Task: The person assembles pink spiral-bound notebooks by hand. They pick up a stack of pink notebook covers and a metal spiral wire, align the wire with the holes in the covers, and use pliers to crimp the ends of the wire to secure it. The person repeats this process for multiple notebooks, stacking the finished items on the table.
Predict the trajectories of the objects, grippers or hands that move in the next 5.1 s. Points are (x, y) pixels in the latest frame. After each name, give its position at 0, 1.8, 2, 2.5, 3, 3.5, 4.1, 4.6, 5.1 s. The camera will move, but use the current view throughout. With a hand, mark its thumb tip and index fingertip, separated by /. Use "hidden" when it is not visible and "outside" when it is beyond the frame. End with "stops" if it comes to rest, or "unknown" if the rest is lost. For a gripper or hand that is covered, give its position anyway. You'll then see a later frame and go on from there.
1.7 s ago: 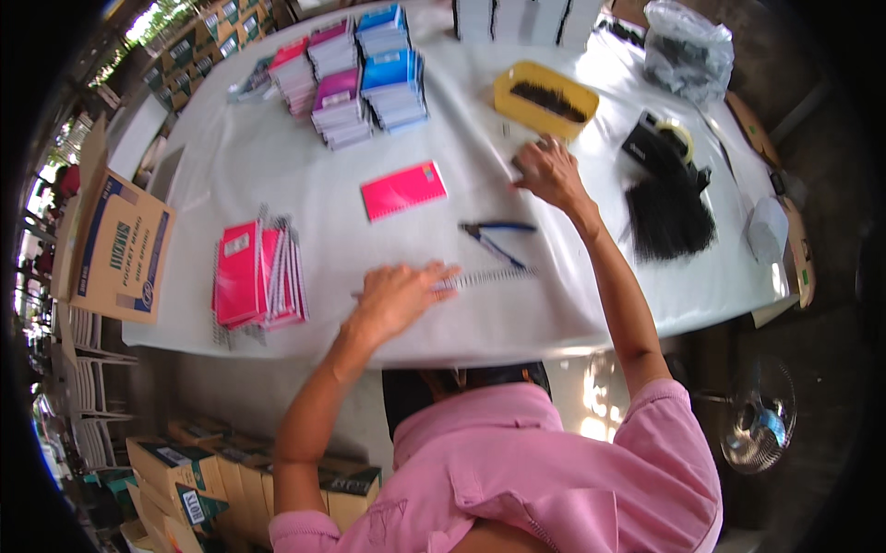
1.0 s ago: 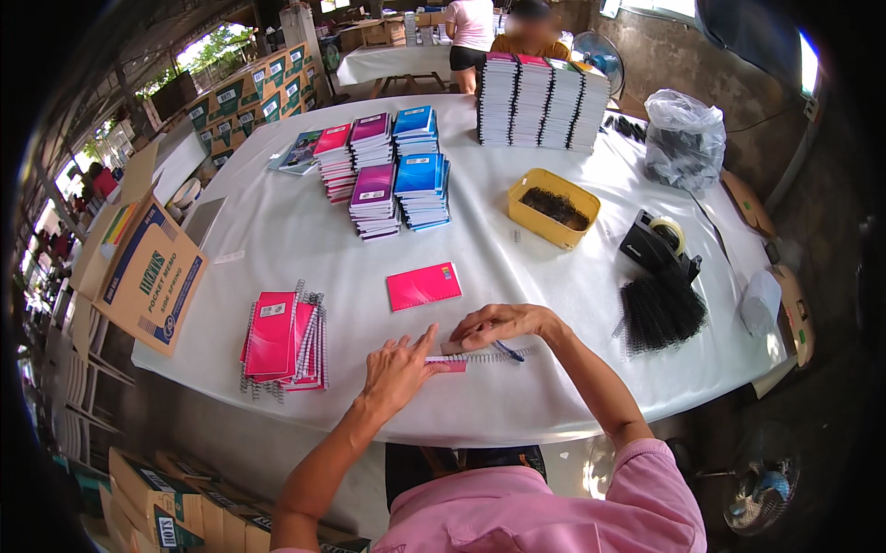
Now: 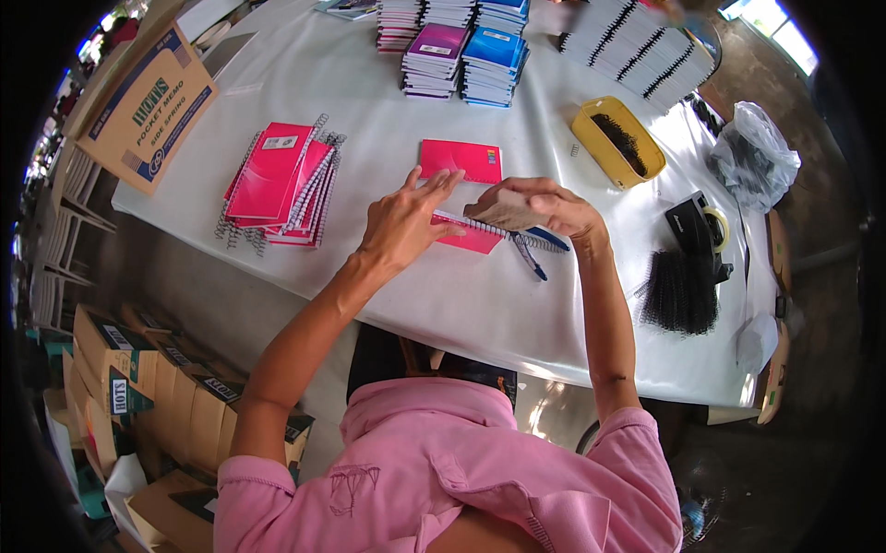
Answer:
pink notebook: (454, 232) (453, 216) (446, 217) (446, 219) (446, 224) (467, 227) (471, 226) (473, 223) (476, 219)
blue-handled pliers: (533, 246) (533, 246) (533, 246) (533, 246) (533, 246) (533, 246) (533, 246) (533, 246) (553, 226)
curved brown pad: (507, 213) (496, 191) (480, 212) (473, 229) (469, 244) (499, 200) (479, 195) (550, 174) (536, 194)
black spiral wire: (498, 231) (460, 199) (457, 202) (487, 209) (487, 213) (483, 221) (483, 224) (481, 214) (489, 209)
left hand: (460, 234)/(461, 170) (445, 211)/(457, 191) (445, 211)/(457, 192) (446, 214)/(457, 196) (444, 222)/(458, 200) (445, 220)/(447, 179) (445, 217)/(437, 166) (450, 219)/(458, 181) (454, 217)/(462, 190)
right hand: (531, 204)/(489, 200) (500, 220)/(484, 194) (488, 237)/(465, 219) (491, 244)/(460, 232) (487, 257)/(454, 237) (504, 206)/(486, 196) (482, 196)/(474, 187) (556, 197)/(561, 182) (546, 241)/(557, 218)

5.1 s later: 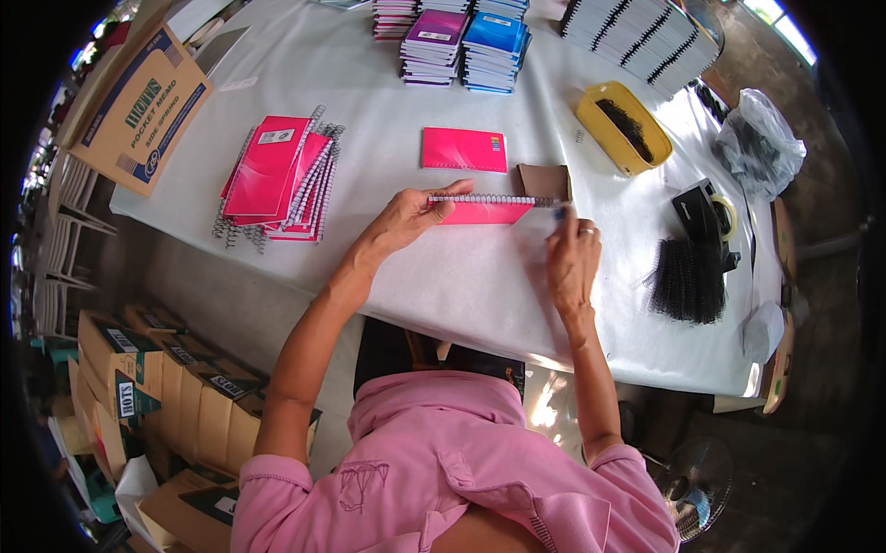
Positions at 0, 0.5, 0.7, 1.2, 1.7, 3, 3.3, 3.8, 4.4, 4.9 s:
pink notebook: (480, 210) (471, 183) (463, 173) (268, 152) stops
pink notebook: (464, 149) (464, 149) (464, 149) (464, 149) (465, 160) (468, 227) (475, 232) (464, 241) (456, 238) (451, 239)
blue-handled pliers: (561, 217) (480, 229) (472, 243) (519, 236) stops
black spiral wire: (494, 199) (483, 180) (472, 172) (285, 154) stops
black spiral wire: hidden hidden hidden hidden hidden hidden hidden (652, 273) (497, 227) (500, 234)
left hand: (459, 208)/(466, 180) (446, 205)/(464, 153) (429, 199)/(456, 149) (269, 196)/(272, 134) (405, 233)/(405, 175) (472, 233)/(479, 195) (470, 236)/(483, 202) (464, 236)/(475, 201) (462, 233)/(481, 197) (474, 240)/(495, 200)
right hand: (552, 231)/(564, 207) (474, 241)/(483, 207) (469, 239)/(467, 233) (505, 201)/(509, 180) (473, 170)/(473, 140) (531, 227)/(544, 210) (663, 248)/(668, 247) (673, 243)/(674, 232) (502, 229)/(498, 224) (500, 244)/(506, 225)

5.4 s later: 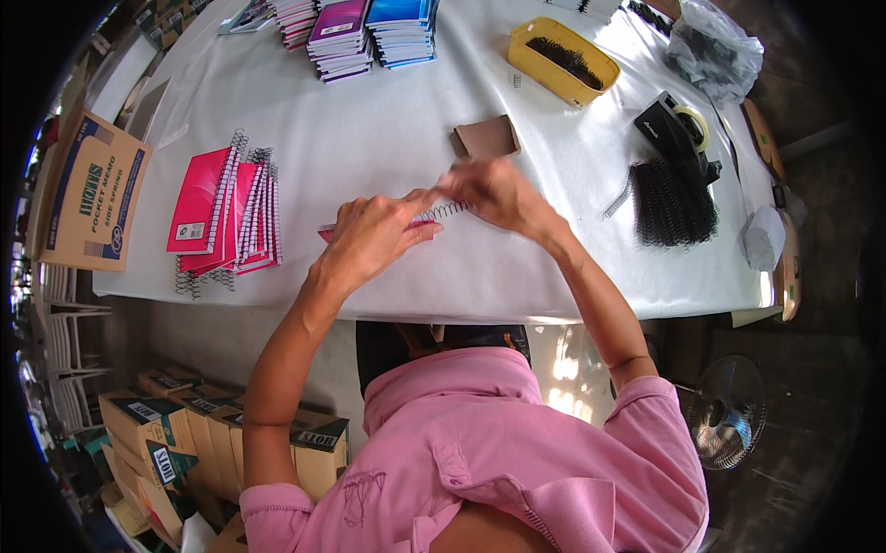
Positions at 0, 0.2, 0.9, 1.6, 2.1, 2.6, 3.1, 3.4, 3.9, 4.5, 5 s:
pink notebook: (377, 229) (380, 230) (397, 222) (394, 211) (388, 211) (393, 212) (393, 212) (366, 174) (355, 162) (246, 161) (216, 184)
blue-handled pliers: (476, 200) (476, 200) (476, 200) (476, 200) (476, 200) (476, 200) (475, 194) (449, 206) (399, 236) (483, 170) (483, 170)
curved brown pad: (487, 138) (481, 138) (443, 180) (403, 180) (389, 175) (376, 180) (473, 124) stops
black spiral wire: (451, 209) (484, 249) (466, 211) (430, 198) (396, 197) (394, 200) (400, 192) (375, 169) (366, 163) (246, 135) (191, 202)
left hand: (434, 235)/(435, 194) (436, 248)/(435, 190) (408, 228)/(396, 160) (393, 219)/(375, 152) (377, 211)/(311, 150) (376, 210)/(321, 153) (359, 206)/(368, 184) (370, 200)/(344, 157) (344, 207)/(340, 150) (135, 216)/(177, 115) (170, 176)/(204, 183)
right hand: (451, 189)/(450, 174) (472, 159)/(486, 133) (460, 179)/(435, 178) (435, 167)/(413, 173) (416, 162)/(396, 170) (395, 171)/(384, 176) (477, 202)/(485, 172) (449, 227)/(444, 190) (397, 234)/(387, 229) (280, 172)/(267, 130) (265, 158)/(263, 143)

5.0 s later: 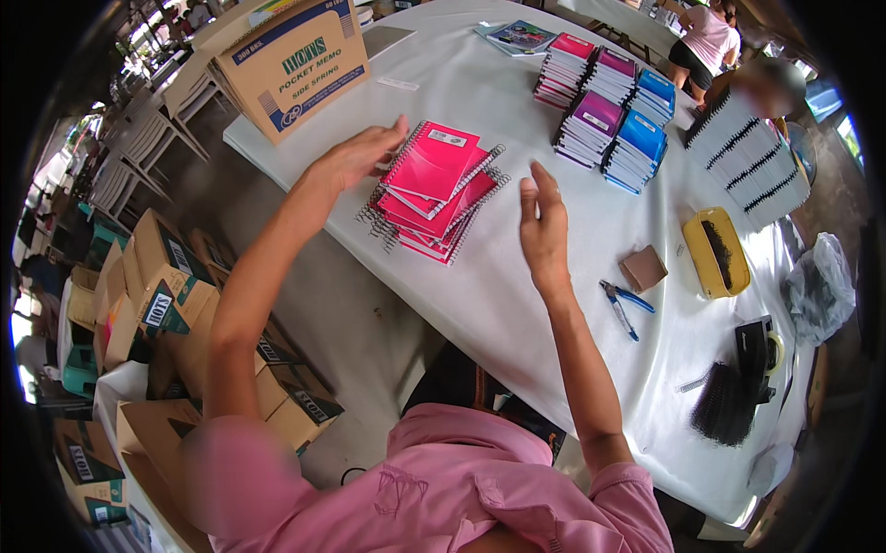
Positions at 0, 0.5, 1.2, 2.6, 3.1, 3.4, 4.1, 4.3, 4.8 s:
pink notebook: (433, 160) (433, 165) (447, 171) (447, 171) (447, 171) (439, 184) (429, 194) stops
stack of pink spiral notebooks: (436, 198) (431, 200) (443, 197) (443, 197) (443, 197) (441, 204) (446, 211) (445, 212) (445, 221)
black spiral wire: (403, 155) (402, 162) hidden hidden hidden hidden (416, 172) stops
left hand: (408, 120)/(419, 149) (413, 121)/(437, 152) (393, 279)/(412, 287) (395, 125)/(412, 157) (400, 144)/(414, 172) (425, 180)/(438, 185) (443, 160)/(453, 192) (437, 156)/(447, 185) (343, 218)/(374, 261)
right hand: (509, 184)/(506, 169) (487, 144)/(447, 152) (436, 89)/(455, 121) (538, 161)/(511, 182) (513, 171)/(480, 184) (498, 179)/(461, 179) (401, 267)/(410, 215) (402, 257)/(413, 211) (487, 138)/(494, 178)

